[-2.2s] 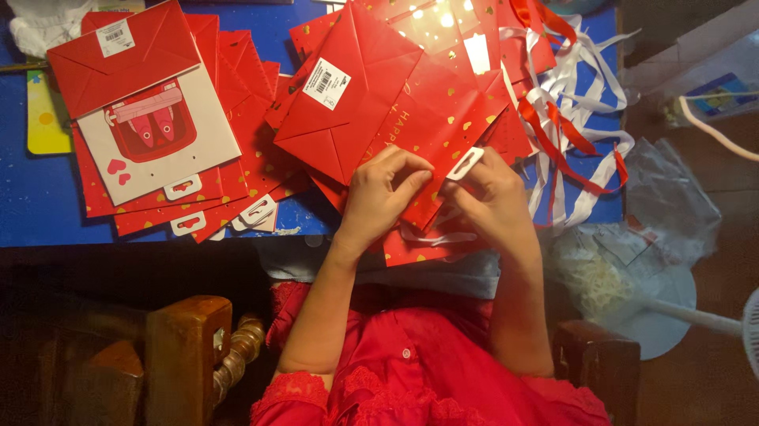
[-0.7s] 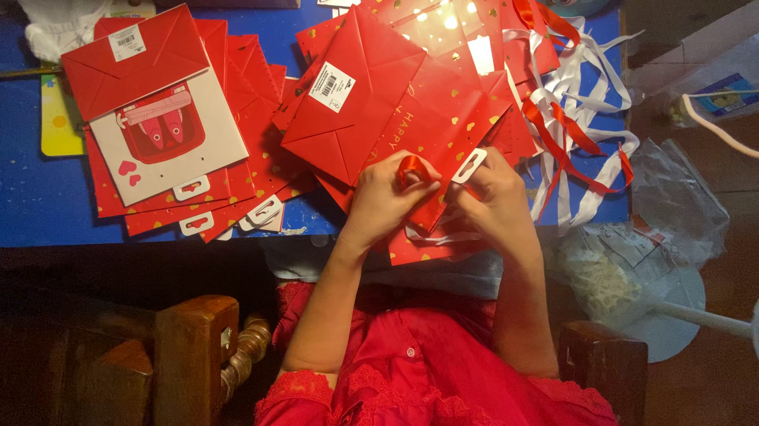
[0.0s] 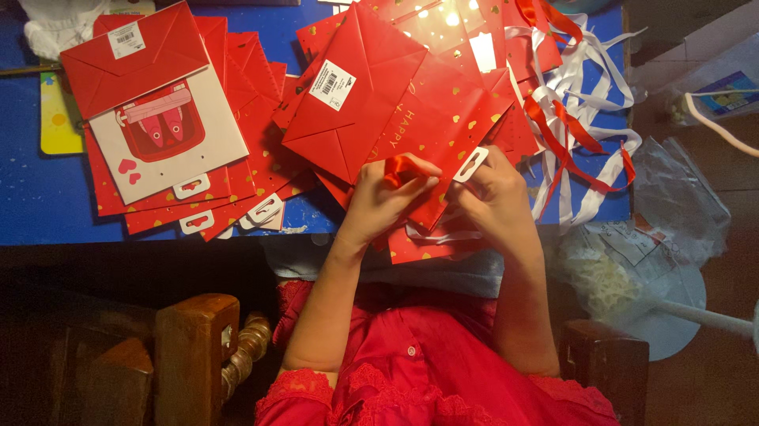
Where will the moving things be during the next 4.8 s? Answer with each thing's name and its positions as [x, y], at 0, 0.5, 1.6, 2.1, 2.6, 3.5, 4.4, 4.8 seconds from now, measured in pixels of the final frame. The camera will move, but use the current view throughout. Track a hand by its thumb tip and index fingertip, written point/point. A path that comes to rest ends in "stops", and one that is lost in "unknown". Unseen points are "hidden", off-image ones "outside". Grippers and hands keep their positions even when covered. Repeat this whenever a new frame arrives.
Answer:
red satin ribbon: [400, 169] [401, 159] [348, 158] [329, 166] [319, 170] [426, 187] [417, 215] [421, 203]
left hand: [432, 178]/[433, 170] [433, 178]/[434, 167] [302, 151]/[284, 127] [207, 159]/[198, 146] [203, 210]/[194, 196] [437, 138]/[438, 124] [460, 133]/[453, 129] [460, 143]/[460, 138]
right hand: [456, 189]/[451, 183] [456, 188]/[453, 186] [457, 183]/[458, 172] [465, 183]/[462, 168] [472, 176]/[465, 172] [464, 172]/[488, 122] [457, 173]/[470, 133] [482, 161]/[473, 147]

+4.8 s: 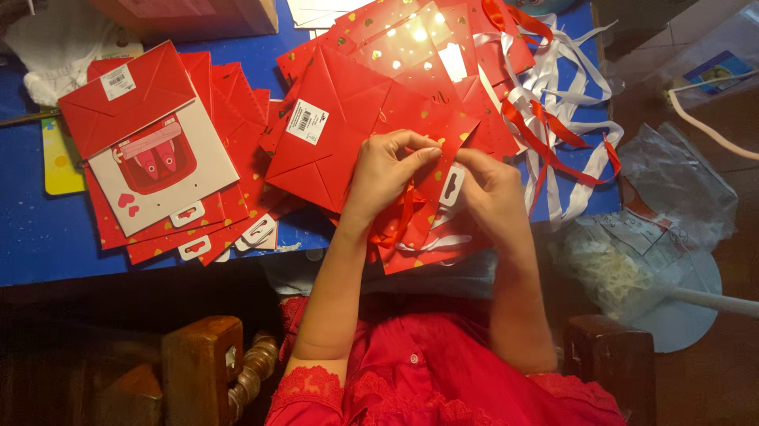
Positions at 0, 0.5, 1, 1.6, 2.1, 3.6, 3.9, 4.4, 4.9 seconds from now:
red satin ribbon: [403, 213] [398, 203] [402, 187] [394, 196] [399, 154] [409, 153] [412, 165] [417, 159] [424, 155]
left hand: [435, 151]/[435, 147] [428, 161]/[433, 146] [422, 152]/[430, 143] [404, 148]/[411, 129] [384, 133]/[385, 107] [397, 140]/[396, 112] [410, 136]/[421, 159] [425, 160]/[429, 143] [427, 163]/[429, 168]
right hand: [458, 168]/[449, 154] [476, 149]/[469, 147] [453, 164]/[450, 152] [476, 145]/[476, 143] [461, 161]/[460, 149] [473, 152]/[465, 160] [469, 156]/[462, 161] [466, 156]/[459, 158] [485, 144]/[476, 144]

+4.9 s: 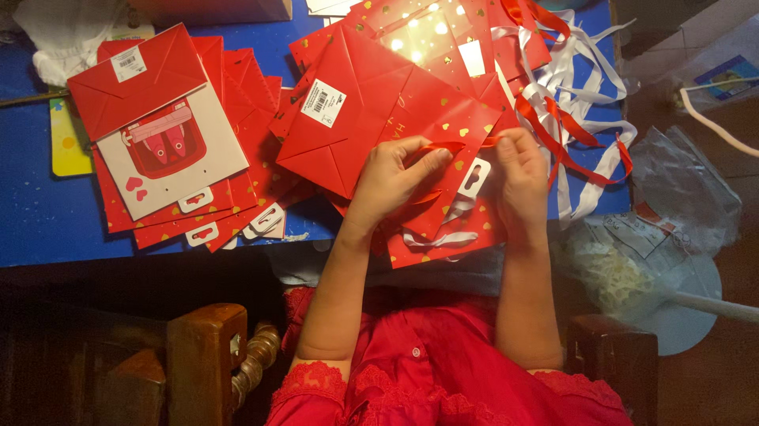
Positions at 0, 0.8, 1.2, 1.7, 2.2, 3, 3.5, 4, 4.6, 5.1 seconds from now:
red Valentine's gift bag with gold hearts: [387, 128] [386, 129] [387, 129] [387, 131] [385, 131] [383, 119] [377, 153] [384, 194] [390, 123] [387, 119]
red satin ribbon: [441, 147] [434, 147] [440, 156] [443, 156] [440, 155] [500, 140] stops
red satin ribbon: [579, 172] [579, 172] [579, 172] [579, 172] [579, 172] [579, 172] [579, 172] [579, 172] [579, 172] [612, 180]
left hand: [443, 155]/[444, 160] [435, 152]/[444, 154] [437, 160]/[441, 159] [436, 160]/[443, 156] [446, 170]/[440, 137] [420, 199]/[410, 193] [366, 219]/[355, 206] [346, 329]/[321, 317] [473, 202]/[447, 141] [442, 146]/[430, 151]
right hand: [501, 138]/[492, 138] [470, 150]/[467, 147] [491, 148]/[488, 140] [463, 158]/[464, 147] [504, 139]/[501, 140] [430, 200]/[424, 187] [468, 242]/[481, 206] [476, 216]/[484, 212] [479, 167]/[464, 150] [544, 114]/[554, 96]

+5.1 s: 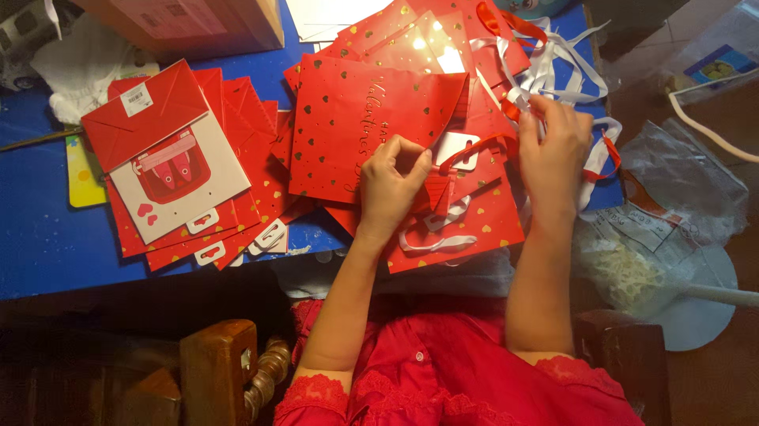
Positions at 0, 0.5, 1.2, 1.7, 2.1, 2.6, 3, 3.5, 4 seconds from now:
red satin ribbon: [596, 175] [521, 148] [499, 160] [513, 147] [512, 149] [510, 149] [509, 147] [501, 155] [502, 155]
left hand: [428, 154]/[418, 160] [424, 154]/[413, 159] [421, 155]/[412, 161] [421, 159]/[412, 167] [423, 169]/[421, 162] [419, 171]/[418, 170] [415, 168]/[414, 167] [392, 159]/[393, 150] [426, 175]/[415, 176]
right hand: [523, 117]/[531, 100] [448, 175]/[437, 160] [400, 213]/[399, 196] [436, 176]/[435, 170] [435, 176]/[436, 169] [427, 173]/[438, 164] [431, 173]/[443, 169] stops

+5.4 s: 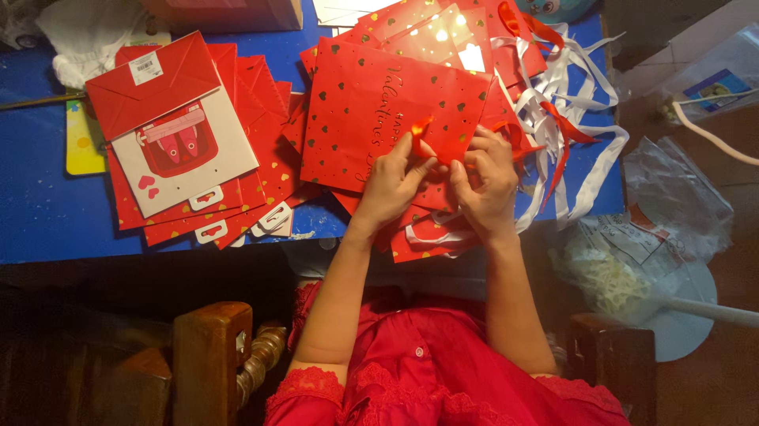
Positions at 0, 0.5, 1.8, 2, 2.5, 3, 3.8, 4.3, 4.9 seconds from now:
red Valentine's gift bag with gold hearts: [395, 124] [396, 121] [397, 120] [397, 120] [397, 118] [397, 121] [379, 119] [383, 127] [410, 138]
red satin ribbon: [427, 149] [410, 136] [445, 128] [444, 127] [444, 125] [442, 130] [416, 149] [421, 134] [368, 162]
left hand: [434, 159]/[431, 151] [413, 144]/[415, 147] [440, 162]/[430, 164] [442, 159]/[436, 162] [441, 150]/[434, 155] [444, 150]/[434, 157] [393, 140]/[394, 137] [429, 163]/[424, 164] [274, 149]/[292, 146]
right hand: [453, 162]/[457, 159] [453, 163]/[457, 161] [458, 161]/[460, 162] [465, 163]/[463, 160] [465, 174]/[481, 171] [491, 168]/[505, 164] [477, 157]/[473, 156] [454, 164]/[466, 156] [489, 166]/[499, 161]

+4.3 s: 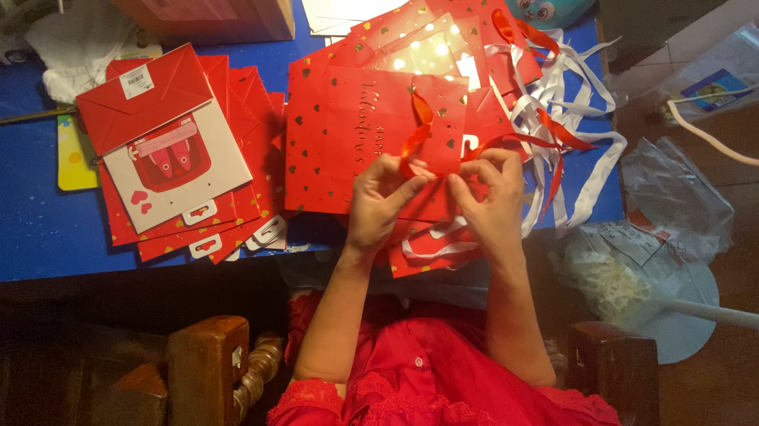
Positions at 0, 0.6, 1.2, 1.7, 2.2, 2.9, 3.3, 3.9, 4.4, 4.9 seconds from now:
red Valentine's gift bag with gold hearts: [376, 142] [404, 151] [404, 154] stops
red satin ribbon: [415, 148] [360, 179] [434, 184] [439, 184] [438, 186] [441, 185] [438, 187] [441, 179] [441, 161] [445, 141]
left hand: [424, 179]/[418, 179] [263, 169]/[282, 165] [423, 143]/[428, 146] [450, 127]/[440, 141] [451, 131]/[441, 152] [457, 122]/[444, 149] [449, 126]/[439, 152] [447, 125]/[434, 155] [432, 111]/[437, 137] [419, 118]/[436, 116]
right hand: [449, 178]/[461, 169] [485, 178]/[495, 173] [485, 180]/[496, 157] [480, 131]/[476, 113] [474, 140]/[465, 117] [468, 131]/[464, 127] [491, 112]/[489, 113] [504, 114]/[498, 111] [504, 117]/[502, 107] [495, 127]/[492, 113]

